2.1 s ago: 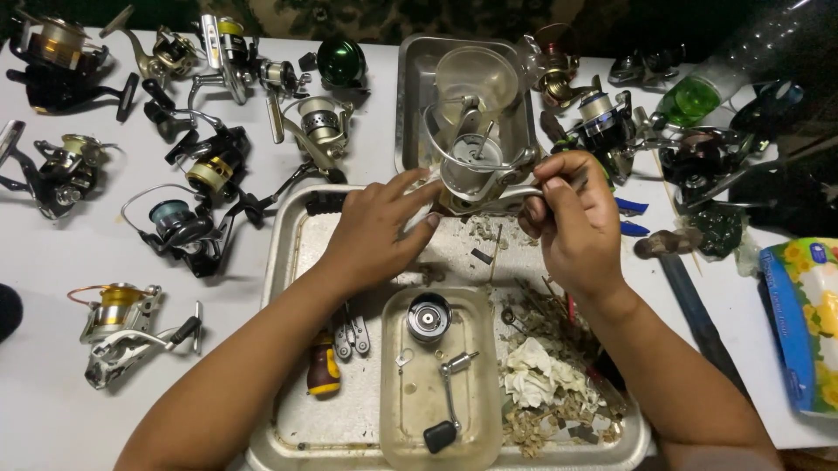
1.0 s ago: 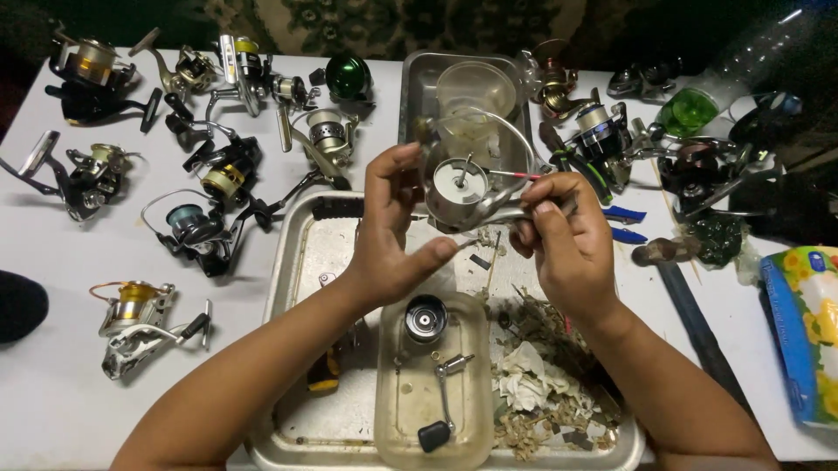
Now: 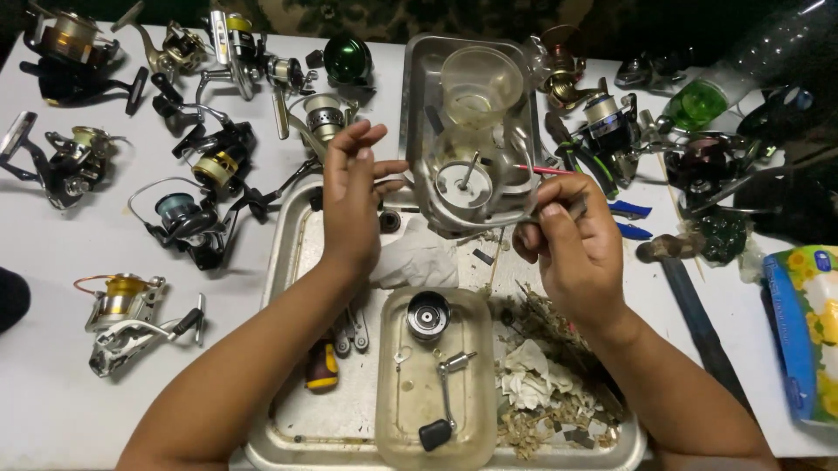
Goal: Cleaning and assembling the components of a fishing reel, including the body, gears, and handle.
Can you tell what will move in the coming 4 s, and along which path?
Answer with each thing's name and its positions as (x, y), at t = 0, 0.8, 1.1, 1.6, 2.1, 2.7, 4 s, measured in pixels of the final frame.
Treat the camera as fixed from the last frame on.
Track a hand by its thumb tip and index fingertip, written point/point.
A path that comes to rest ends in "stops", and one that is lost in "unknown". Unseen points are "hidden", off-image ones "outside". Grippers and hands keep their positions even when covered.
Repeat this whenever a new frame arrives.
silver spinning reel body: (466, 194) (462, 179) (445, 195) (452, 187) (454, 183) (446, 187) (373, 149)
white tissue sheet: (416, 259) (416, 259) (416, 259) (416, 259) (416, 259) (416, 259) (402, 268)
left hand: (363, 154)/(366, 129) (426, 211)/(402, 147) (463, 239)/(408, 148) (387, 185)/(377, 137) (384, 173)/(406, 146) (443, 216)/(436, 162) (366, 160)/(345, 135)
right hand: (548, 211)/(539, 202) (536, 203)/(528, 193) (522, 215)/(514, 210) (529, 209)/(520, 199) (527, 205)/(521, 195) (519, 213)/(509, 203) (428, 253)/(426, 250)

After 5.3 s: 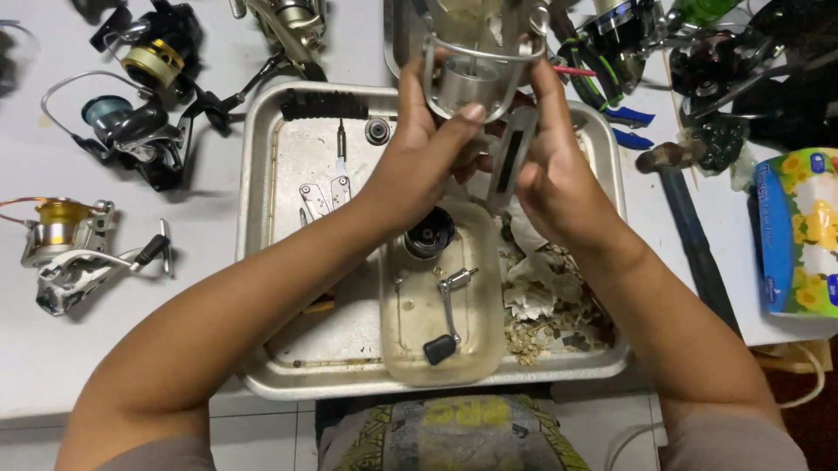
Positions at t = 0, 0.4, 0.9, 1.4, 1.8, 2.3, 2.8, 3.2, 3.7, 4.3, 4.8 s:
silver spinning reel body: (474, 94) (540, 123) (589, 133) (628, 130) (631, 132) (601, 145) (587, 154) (581, 156) (603, 133) (577, 155) (587, 159)
reel crank handle with black knob: (449, 311) (449, 311) (449, 311) (474, 325) (506, 343) (544, 186) (542, 183) (530, 182) (527, 184) (525, 160) (555, 189)
left hand: (481, 112)/(441, 46) (536, 141)/(504, 58) (554, 193)/(570, 112) (437, 292)/(450, 293) (538, 297)/(543, 268) (565, 198)/(588, 160) (558, 199)/(562, 171) (552, 202)/(545, 176) (506, 228)/(520, 203) (500, 155)/(517, 131) (539, 196)/(545, 176)
right hand: (526, 174)/(525, 49) (562, 104)/(549, 71) (620, 107)/(599, 84) (675, 101)/(614, 92) (678, 105)/(614, 94) (633, 141)/(627, 92) (613, 138)/(607, 102) (614, 142)/(600, 103) (623, 115)/(622, 81) (587, 142)/(594, 117) (617, 116)/(599, 105)

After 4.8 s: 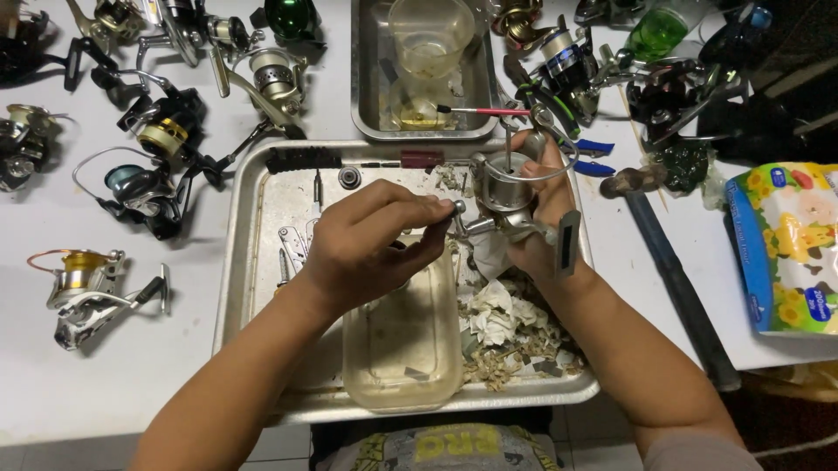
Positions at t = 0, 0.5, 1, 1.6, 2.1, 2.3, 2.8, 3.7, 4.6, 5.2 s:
silver spinning reel body: (508, 194) (521, 199) (550, 182) (544, 186) (544, 180) (557, 183) (549, 185) (547, 198) (544, 205) (529, 199)
reel crank handle with black knob: (460, 222) (458, 212) (499, 247) (491, 249) (494, 246) (500, 199) (499, 215) (470, 213) (488, 246) (482, 226)
left hand: (449, 229)/(441, 212) (436, 197)/(440, 199) (482, 294)/(486, 290) (469, 293)/(482, 281) (466, 292)/(480, 279) (479, 194)/(489, 180) (484, 226)/(493, 214) (440, 216)/(448, 208) (469, 279)/(468, 278) (489, 241)/(482, 224)
right hand: (524, 155)/(512, 146) (541, 154)/(518, 146) (577, 149)/(550, 136) (579, 147)/(549, 134) (574, 146)/(549, 134) (535, 238)/(567, 157) (581, 157)/(550, 136) (574, 160)/(549, 142) (573, 172)/(545, 150) (555, 168)/(537, 141)

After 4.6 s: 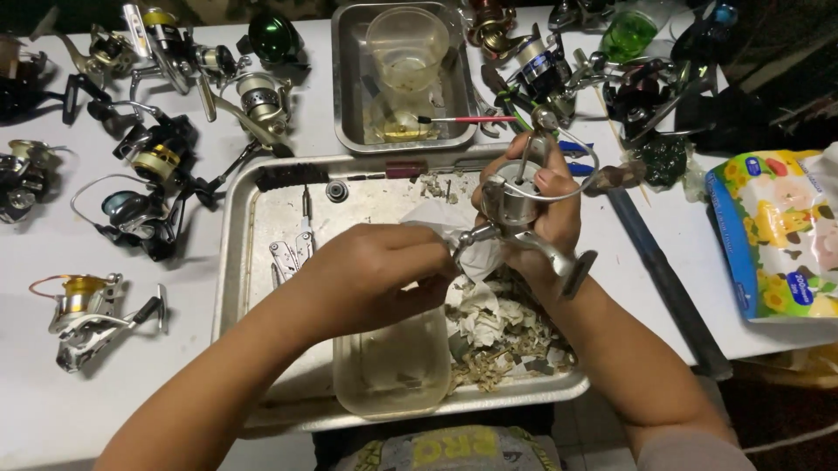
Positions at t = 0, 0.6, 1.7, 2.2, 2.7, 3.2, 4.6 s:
silver spinning reel body: (516, 204) (500, 199) (474, 196) (453, 184) (463, 212) (466, 220) (449, 202)
reel crank handle with black knob: (460, 246) (457, 227) (425, 224) (404, 214) (412, 232) (415, 238) (402, 223)
left hand: (444, 279)/(442, 278) (465, 242)/(458, 226) (433, 234)/(429, 220) (415, 221)/(410, 206) (420, 240)/(420, 224) (425, 246)/(426, 228) (420, 233)/(418, 210)
right hand: (539, 170)/(513, 151) (520, 167)/(504, 142) (447, 238)/(461, 149) (499, 236)/(469, 130) (459, 242)/(462, 158) (445, 256)/(468, 180) (470, 248)/(458, 160)

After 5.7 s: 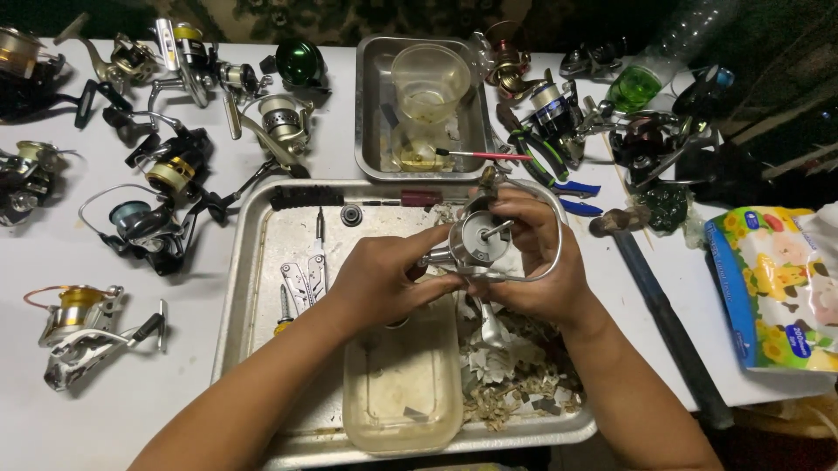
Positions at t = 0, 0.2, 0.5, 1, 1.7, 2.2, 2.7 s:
silver spinning reel body: (479, 243) (470, 231) (438, 190) (470, 198) (493, 178) (478, 186) (501, 179)
reel crank handle with black knob: (428, 258) (416, 250) (399, 221) (430, 235) (460, 245) (410, 202) (438, 243)
left hand: (452, 280)/(457, 227) (444, 270)/(444, 218) (432, 238)/(417, 193) (450, 253)/(441, 203) (473, 298)/(473, 285) (391, 195)/(389, 181) (413, 284)/(419, 258)
right hand: (470, 291)/(503, 208) (512, 289)/(510, 189) (511, 263)/(487, 246) (550, 242)/(534, 293) (557, 224)/(550, 267) (545, 232)/(543, 274) (571, 227)/(562, 269)

